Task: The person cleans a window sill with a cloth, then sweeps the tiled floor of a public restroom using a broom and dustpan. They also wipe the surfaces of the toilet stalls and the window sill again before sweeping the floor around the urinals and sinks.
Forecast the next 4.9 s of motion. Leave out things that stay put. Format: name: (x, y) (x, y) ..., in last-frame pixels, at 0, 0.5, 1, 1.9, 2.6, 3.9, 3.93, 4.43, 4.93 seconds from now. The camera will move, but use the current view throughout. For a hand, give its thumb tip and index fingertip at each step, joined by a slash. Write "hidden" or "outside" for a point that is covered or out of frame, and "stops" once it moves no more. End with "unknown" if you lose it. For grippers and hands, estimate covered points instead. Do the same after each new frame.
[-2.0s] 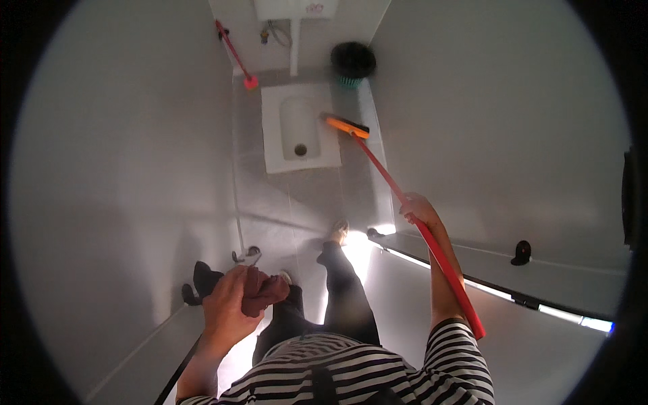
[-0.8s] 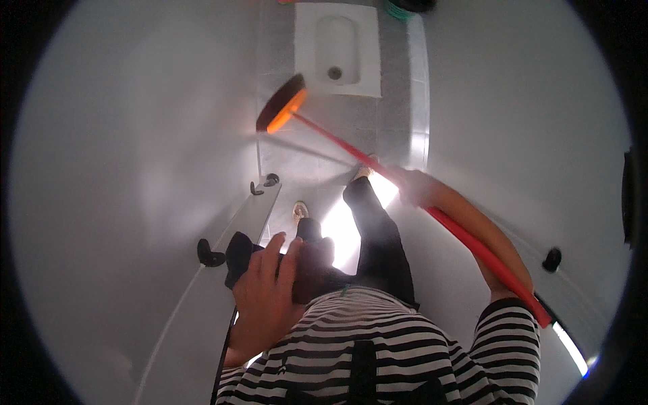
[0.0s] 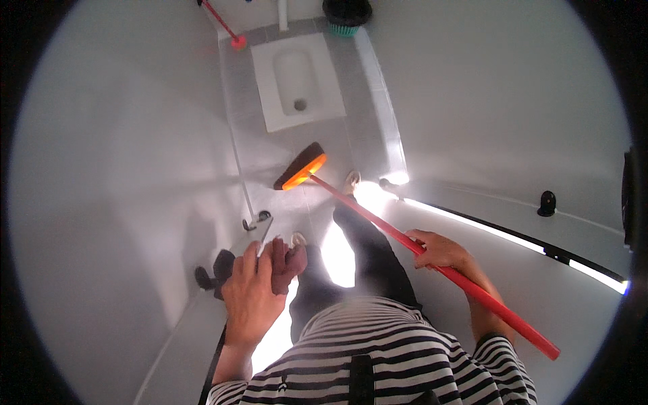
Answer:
broom with red handle and orange head: (380, 223) (424, 200) (414, 226) (406, 132) (415, 117) (414, 129) (413, 126) (418, 120) (416, 144)
bunch of brown and dark cloths: (280, 265) (282, 280) (288, 276) outside outside outside outside outside outside
left hand: (281, 286)/(266, 252) (286, 296)/(273, 266) (289, 284)/(276, 256) outside outside outside outside outside outside
right hand: (417, 268)/(408, 241) (438, 247)/(439, 232) (424, 258)/(426, 245) (462, 218)/(456, 208) (466, 161)/(459, 159) (490, 183)/(479, 185) (485, 178)/(476, 179) (467, 157)/(460, 155) (454, 187)/(448, 182)

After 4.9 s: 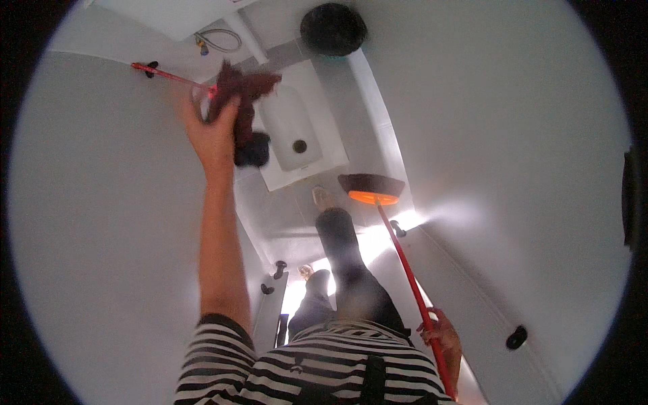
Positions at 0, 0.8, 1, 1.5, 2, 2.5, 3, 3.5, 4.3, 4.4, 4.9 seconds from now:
broom with red handle and orange head: (407, 269) (408, 320) (408, 321) (398, 349) (358, 345) (356, 379) (361, 397) (370, 400) (380, 394) (381, 390) (389, 372)
bunch of brown and dark cloths: (244, 109) (305, 302) (329, 308) (334, 349) (317, 378) (311, 388) (342, 399) outside outside outside (326, 404)
grey stall door with black knob: (468, 390) (468, 390) (468, 390) (468, 390) (468, 390) (468, 390) (468, 390) (447, 392) (349, 391) (348, 390) (340, 363)
left hand: (237, 100)/(197, 86) (297, 305)/(274, 288) (325, 308)/(304, 291) (333, 351)/(320, 340) (317, 380)/(306, 371) (309, 388)/(306, 383) (340, 398)/(347, 395) outside outside outside outside
right hand: (421, 335)/(426, 311) (412, 342)/(415, 328) (410, 342)/(413, 327) (404, 374)/(407, 361) (366, 357)/(365, 345) (360, 397)/(363, 386) outside outside outside/(378, 400) (377, 403)/(379, 396) (386, 382)/(390, 375)

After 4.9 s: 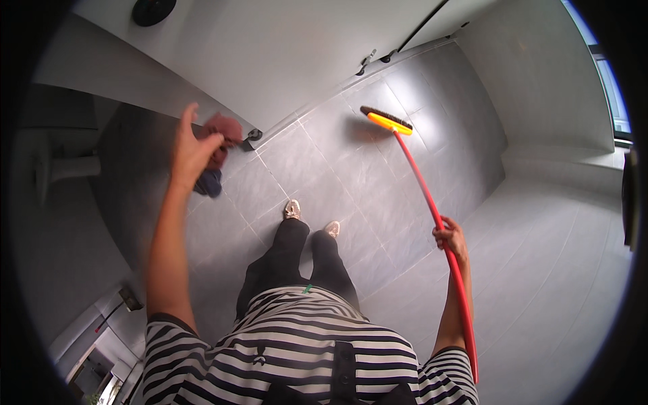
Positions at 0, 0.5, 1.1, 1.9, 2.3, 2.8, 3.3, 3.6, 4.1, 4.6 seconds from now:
broom with red handle and orange head: (427, 194) (353, 169) (215, 281) (151, 333) (109, 326) (85, 274) (87, 257) (70, 269) (196, 321) (161, 288)
bunch of brown and dark cloths: (217, 147) (276, 277) (227, 365) (131, 372) (108, 379) (64, 304) (75, 335) (151, 371) (284, 311) (232, 305)
grey stall door with black knob: (253, 51) (303, 22) (303, 22) (303, 22) (303, 22) (303, 22) (303, 22) hidden hidden hidden
left hand: (215, 135)/(193, 104) (288, 283)/(268, 236) (235, 379)/(213, 380) (132, 375)/(124, 370) (105, 383)/(104, 383) (65, 307)/(61, 305) (75, 338)/(75, 339) (151, 377)/(155, 378) (292, 323)/(292, 317) (236, 312)/(238, 308)
right hand: (436, 232)/(437, 217) (341, 158)/(342, 161) (217, 276)/(217, 279) (171, 306)/(172, 307) (124, 314)/(125, 314) (108, 258)/(109, 258) (81, 254)/(81, 252) (64, 260)/(68, 265) (182, 317)/(188, 314) (149, 284)/(154, 282)

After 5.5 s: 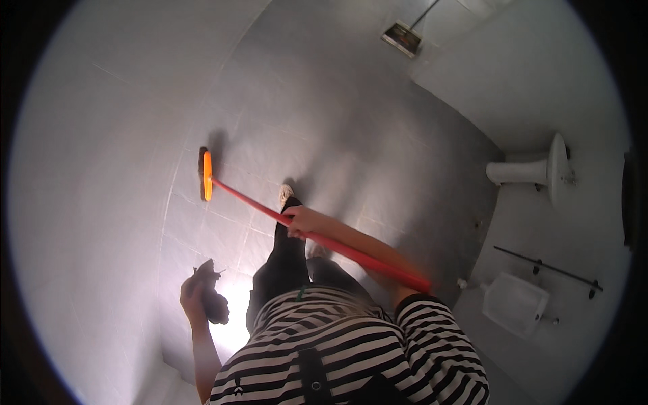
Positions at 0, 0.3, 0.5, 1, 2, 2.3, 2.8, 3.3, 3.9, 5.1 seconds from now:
broom with red handle and orange head: (275, 216) (324, 160) (396, 138) (328, 64) (444, 38) (439, 36) (478, 94) (450, 184) (510, 106) (508, 93)
bunch of brown and dark cloths: (211, 293) (186, 242) (185, 194) (214, 130) outside outside outside (455, 18) outside outside
long-handled dustpan with red grip: (403, 37) (403, 37) (403, 37) (403, 37) (403, 37) (403, 37) (403, 37) (403, 37) (403, 37) (397, 19)
left hand: (199, 283)/(194, 276) (174, 232)/(172, 229) (177, 183)/(175, 179) (207, 118)/(203, 116) outside outside outside (457, 19)/(464, 22) outside outside
right hand: (289, 232)/(282, 221) (343, 177)/(336, 169) (417, 165)/(408, 153) (342, 74)/(335, 72) (453, 43)/(448, 48) (443, 37)/(440, 42) (485, 92)/(480, 103) (443, 174)/(442, 183) (516, 102)/(512, 111) (512, 83)/(509, 96)

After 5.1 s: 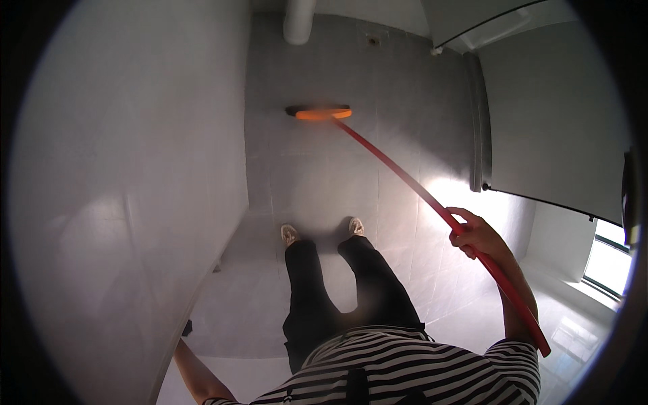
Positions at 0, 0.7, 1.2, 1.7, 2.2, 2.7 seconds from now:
broom with red handle and orange head: (430, 199) (423, 12) (489, 73) outside outside (488, 98)
bunch of brown and dark cloths: (187, 328) (222, 339) (308, 328) (360, 276) (354, 226) (342, 233)
long-handled dustpan with red grip: (217, 266) (274, 266) (309, 228) (321, 193) (312, 176) (308, 174)
left hand: (159, 315)/(168, 309) (202, 330)/(215, 324) (282, 338)/(277, 334) (337, 280)/(331, 281) (330, 222)/(324, 226) (321, 224)/(313, 224)
right hand: (457, 243)/(449, 212) (428, 18)/(422, 12) (525, 94)/(503, 81) outside outside (521, 118)/(501, 104)

